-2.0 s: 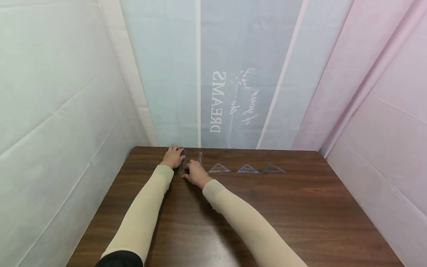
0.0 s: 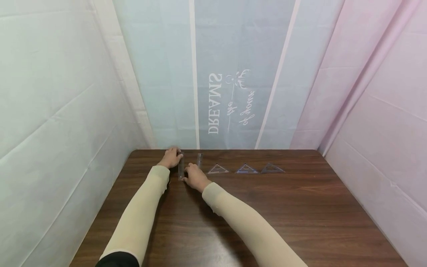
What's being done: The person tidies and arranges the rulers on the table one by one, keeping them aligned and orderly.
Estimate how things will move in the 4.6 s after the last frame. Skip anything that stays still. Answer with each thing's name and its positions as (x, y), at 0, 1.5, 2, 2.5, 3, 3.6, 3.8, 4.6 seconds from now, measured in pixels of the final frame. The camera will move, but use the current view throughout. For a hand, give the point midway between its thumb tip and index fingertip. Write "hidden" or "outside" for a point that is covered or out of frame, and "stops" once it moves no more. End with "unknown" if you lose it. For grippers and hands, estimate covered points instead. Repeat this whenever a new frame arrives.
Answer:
clear straight ruler: (181, 165) (181, 168) (186, 169) (192, 173) (194, 179) (194, 190) (193, 194) (186, 206)
left hand: (183, 154) (179, 154) (185, 153) (191, 157) (192, 169) (192, 179) (192, 183) (187, 194)
right hand: (185, 177) (188, 180) (193, 181) (198, 185) (202, 193) (200, 206) (199, 211) (193, 225)

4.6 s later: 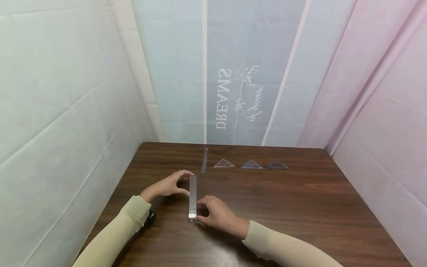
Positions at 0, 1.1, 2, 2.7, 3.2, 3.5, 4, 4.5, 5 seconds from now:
clear straight ruler: (193, 197) (189, 201) (188, 202) stops
left hand: (193, 186) (191, 193) (191, 195) (190, 194) (192, 185) (196, 177) (201, 165) (205, 159) (205, 151)
right hand: (198, 215) (194, 222) (193, 224) (192, 223) (193, 217) (196, 206) (200, 190) (205, 178) (205, 170)

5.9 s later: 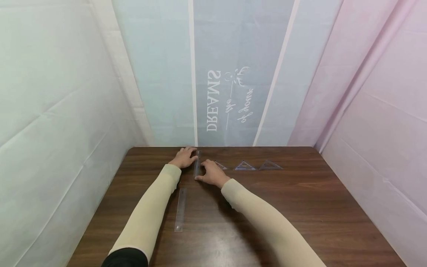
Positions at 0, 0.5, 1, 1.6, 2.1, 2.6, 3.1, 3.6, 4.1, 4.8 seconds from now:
right hand: (200, 172) (200, 174) (201, 176) (201, 176) (201, 175) (201, 175) (201, 176) (202, 177) (200, 180) (203, 182)

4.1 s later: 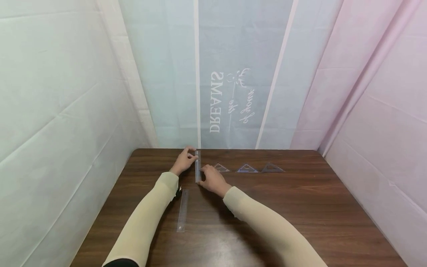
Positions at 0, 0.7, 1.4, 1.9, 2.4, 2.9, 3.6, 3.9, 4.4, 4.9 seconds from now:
blue-tinted straight ruler: (198, 166) (200, 168) (204, 174) (205, 180) (206, 187) (204, 197) (199, 203) (197, 204) stops
left hand: (199, 154) (200, 154) (204, 161) (204, 168) (205, 175) (204, 184) (199, 192) stops
right hand: (201, 178) (205, 179) (209, 186) (210, 193) (211, 200) (210, 210) (204, 219) (202, 220) stops

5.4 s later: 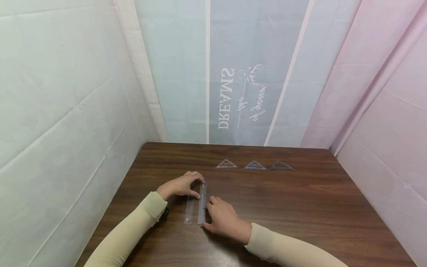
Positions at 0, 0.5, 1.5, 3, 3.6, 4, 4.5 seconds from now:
left hand: (205, 192) (205, 192) (210, 181) (225, 166) stops
right hand: (207, 221) (207, 221) (211, 212) (235, 167) stops

